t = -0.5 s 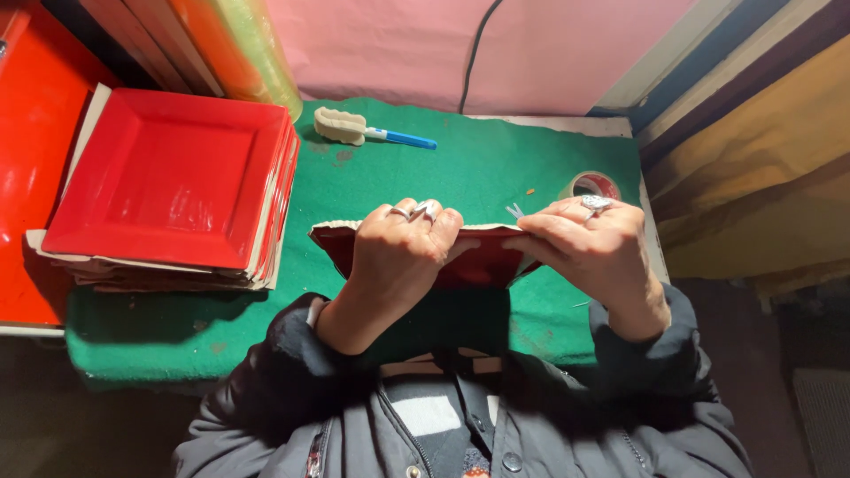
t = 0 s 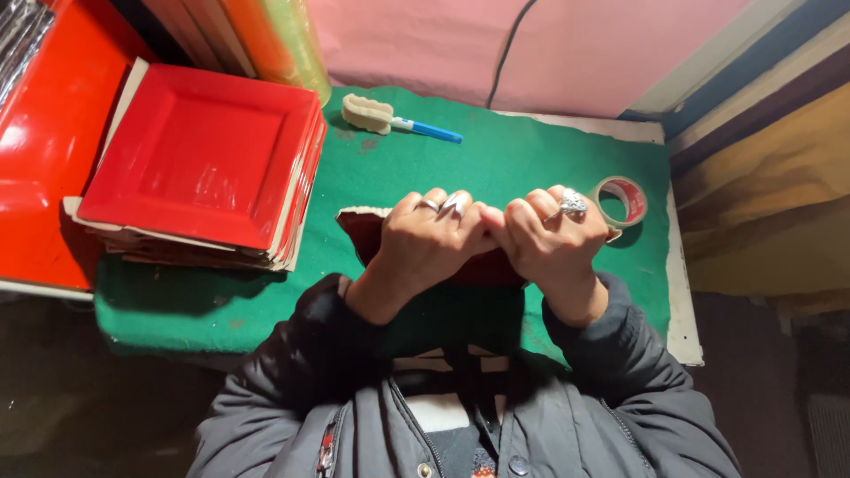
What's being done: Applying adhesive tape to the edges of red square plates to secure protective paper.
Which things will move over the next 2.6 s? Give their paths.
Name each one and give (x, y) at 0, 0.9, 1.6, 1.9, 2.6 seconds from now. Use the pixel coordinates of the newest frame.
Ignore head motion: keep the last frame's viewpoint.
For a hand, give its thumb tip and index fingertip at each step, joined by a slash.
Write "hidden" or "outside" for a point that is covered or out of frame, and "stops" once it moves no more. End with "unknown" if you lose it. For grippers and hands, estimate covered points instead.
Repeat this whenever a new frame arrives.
red square plate with protective paper: (478, 243) (478, 239) (483, 231) (478, 224) (492, 219)
left hand: (494, 223)/(465, 217) (454, 215)/(448, 181) (488, 204)/(431, 220) (476, 200)/(421, 212) (479, 207)/(442, 223)
right hand: (483, 203)/(516, 223) (506, 211)/(510, 211) (507, 227)/(514, 227) (504, 233)/(512, 232) (487, 192)/(533, 102)

